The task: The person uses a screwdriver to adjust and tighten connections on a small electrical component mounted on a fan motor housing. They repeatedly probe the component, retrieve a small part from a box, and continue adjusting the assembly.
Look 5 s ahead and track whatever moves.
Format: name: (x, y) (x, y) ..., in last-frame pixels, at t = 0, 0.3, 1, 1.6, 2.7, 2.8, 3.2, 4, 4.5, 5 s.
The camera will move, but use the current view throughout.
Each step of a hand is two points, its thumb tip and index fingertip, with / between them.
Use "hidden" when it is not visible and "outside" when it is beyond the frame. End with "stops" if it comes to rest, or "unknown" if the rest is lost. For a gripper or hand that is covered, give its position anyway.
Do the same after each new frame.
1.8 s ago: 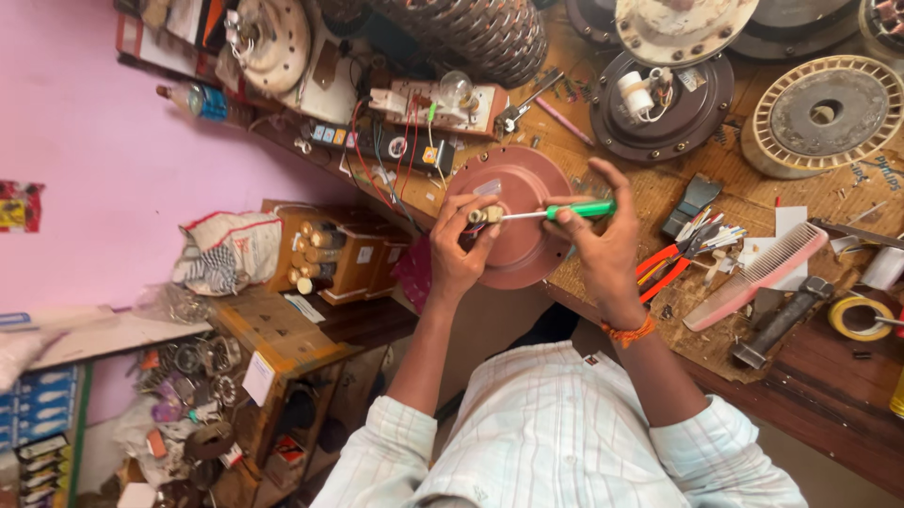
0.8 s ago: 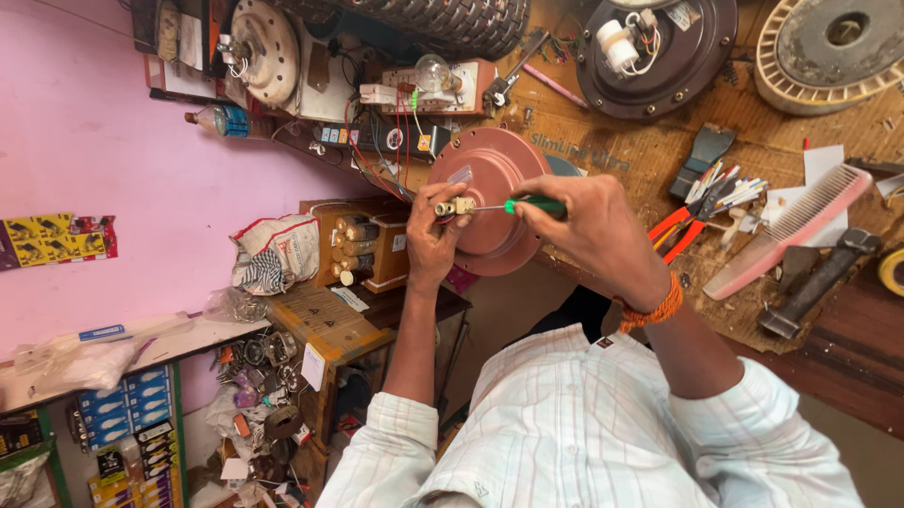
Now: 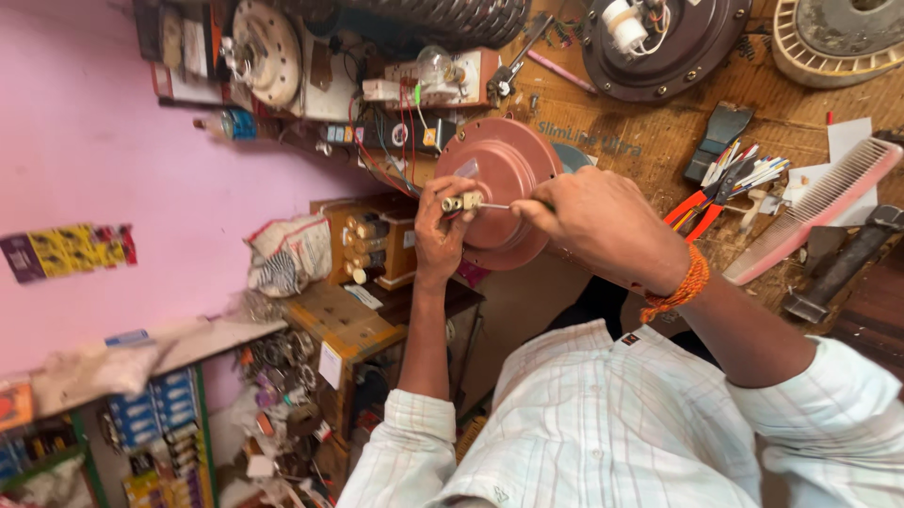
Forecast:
green-handled screwdriver: (508, 207) (514, 208) (517, 211) (499, 211) (509, 215) (509, 215) (495, 215) (521, 216) (527, 213) (494, 214)
right hand: (520, 208)/(537, 210) (514, 222)/(521, 203) (504, 219)/(524, 203) (522, 223)/(523, 208) (504, 226)/(536, 219) (504, 228)/(528, 212) (510, 227)/(548, 225) (508, 229)/(511, 205) (512, 218)/(517, 204) (504, 212)/(544, 219)

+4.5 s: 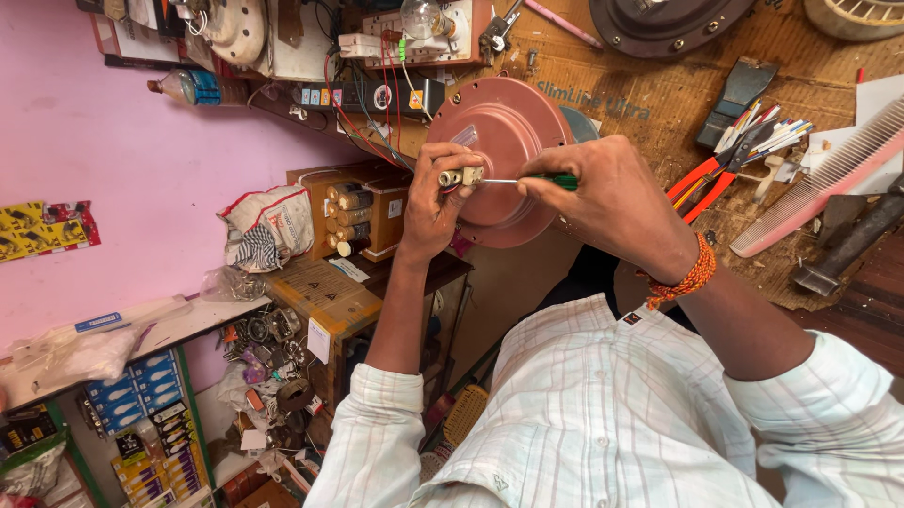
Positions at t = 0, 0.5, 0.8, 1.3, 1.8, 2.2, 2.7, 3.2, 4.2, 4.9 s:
green-handled screwdriver: (537, 181) (498, 182) (526, 186) (525, 163) (537, 156) (539, 155) (545, 151) (544, 153) (541, 158) (555, 162)
left hand: (475, 185)/(476, 159) (474, 185)/(474, 161) (472, 186)/(473, 162) (478, 167)/(480, 146) (484, 161)/(486, 137) (488, 161)/(488, 135) (492, 155)/(492, 132) (491, 155)/(492, 131) (498, 167)/(499, 141) (498, 166)/(496, 139)
right hand: (521, 187)/(525, 170) (510, 179)/(553, 187) (505, 211)/(535, 178) (515, 181)/(532, 147) (517, 175)/(553, 142) (522, 139)/(557, 153) (527, 155)/(530, 135) (554, 156)/(550, 130) (544, 169)/(557, 145) (538, 186)/(568, 154)

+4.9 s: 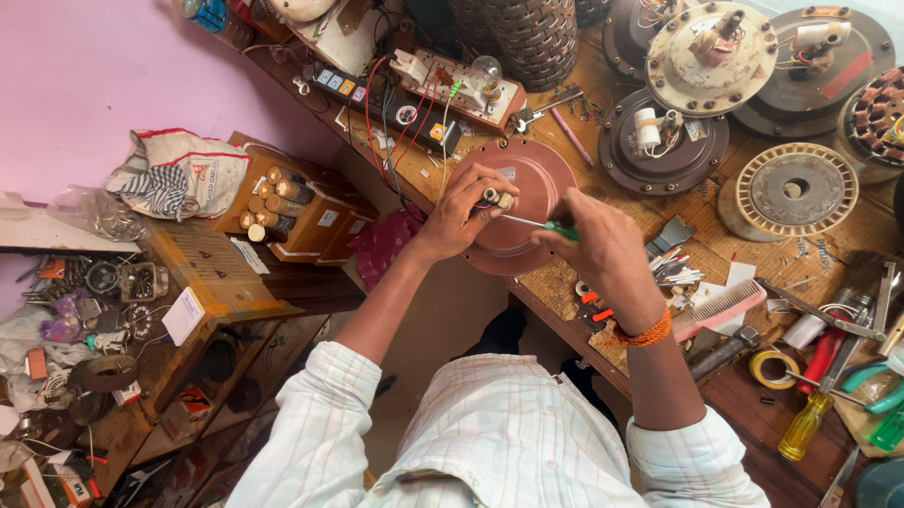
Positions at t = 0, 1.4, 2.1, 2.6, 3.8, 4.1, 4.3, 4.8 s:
green-handled screwdriver: (548, 226) hidden (505, 370) (524, 348) (465, 398) (464, 475) (502, 485) (548, 313)
round reddish-pink fan motor housing: (511, 206) hidden (507, 165) (480, 122) (520, 187) (504, 205) (505, 207) (494, 216)
right hand: (533, 237)/(562, 224) outside (526, 400)/(517, 394) (527, 328)/(534, 332) (477, 382)/(485, 372) (477, 463)/(486, 454) (532, 477)/(522, 471) (565, 323)/(582, 309)

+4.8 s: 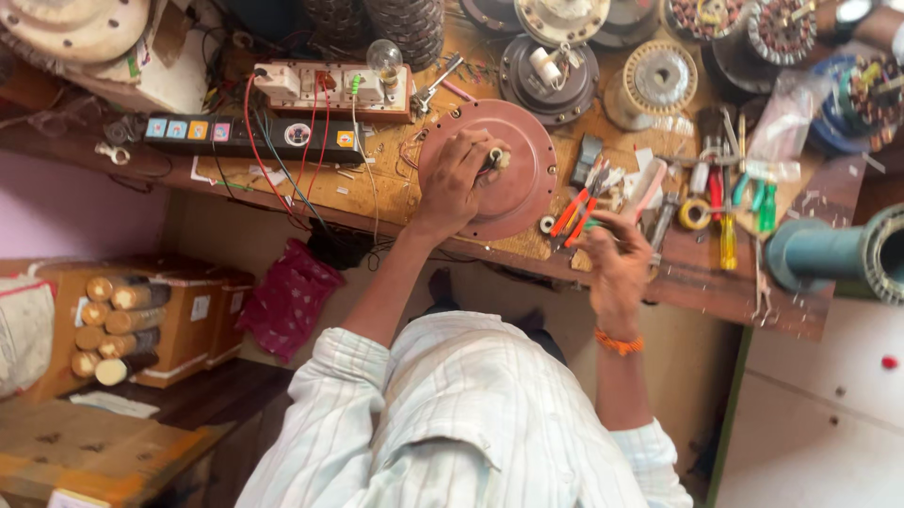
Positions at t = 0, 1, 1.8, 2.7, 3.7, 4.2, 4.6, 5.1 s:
green-handled screwdriver: (590, 223) (561, 171) (557, 182) (552, 179) (567, 175) (554, 182) (556, 182) (560, 170)
right hand: (595, 230)/(597, 213) (553, 178)/(558, 163) (551, 191)/(554, 177) (547, 181)/(547, 173) (565, 180)/(568, 175) (543, 193)/(558, 180) (543, 192)/(559, 174) (548, 181)/(565, 165)

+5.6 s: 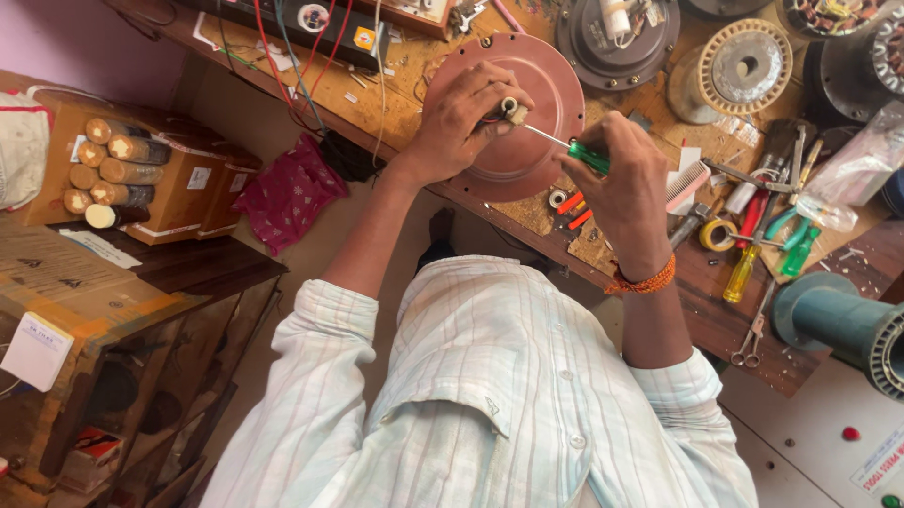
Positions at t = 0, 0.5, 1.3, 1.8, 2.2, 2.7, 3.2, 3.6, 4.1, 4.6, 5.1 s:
green-handled screwdriver: (572, 147) (619, 141) (634, 181) (603, 171) (578, 162) (561, 158) (533, 134) (523, 137) (521, 132) (563, 159) (570, 161)
round reddish-pink fan motor housing: (504, 117) (505, 117) (471, 91) (472, 110) (473, 126) (497, 123) (491, 121) (495, 121) (493, 121) (499, 120) (488, 117)
left hand: (505, 128)/(523, 104) (510, 132)/(521, 88) (495, 106)/(507, 75) (482, 112)/(498, 81) (475, 120)/(479, 87) (484, 126)/(496, 96) (484, 126)/(496, 94) (489, 130)/(501, 98) (488, 129)/(500, 96) (495, 122)/(490, 74) (504, 123)/(511, 87)
right hand: (554, 157)/(586, 140) (622, 135)/(626, 135) (714, 215)/(708, 215) (519, 175)/(526, 129) (559, 176)/(566, 137) (554, 160)/(556, 141) (509, 134)/(520, 109) (501, 135)/(516, 116) (511, 130)/(519, 121) (566, 168)/(571, 114) (589, 168)/(601, 131)

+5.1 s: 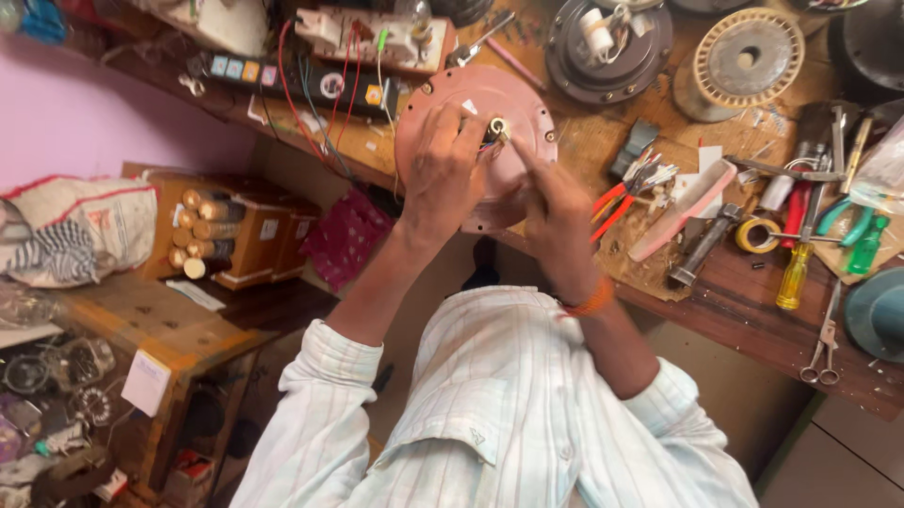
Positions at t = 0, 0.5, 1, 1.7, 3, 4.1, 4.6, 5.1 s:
green-handled screwdriver: (567, 178) (575, 180) (583, 181) (536, 186) (714, 270) (748, 353) (774, 349) (775, 275)
round reddish-pink fan motor housing: (476, 148) (482, 149) (497, 146) stops
left hand: (494, 151)/(492, 119) (494, 153)/(494, 123) (500, 156)/(499, 123) (491, 155)/(488, 128) (470, 169)/(441, 115) (650, 211)/(641, 191) (639, 219)/(651, 196) (651, 228)/(651, 208)
right hand: (571, 184)/(574, 148) (597, 203)/(591, 180) (589, 181)/(574, 159) (526, 191)/(532, 176) (696, 255)/(695, 268) (714, 378)/(758, 348) (759, 337)/(797, 333) (749, 271)/(853, 267)

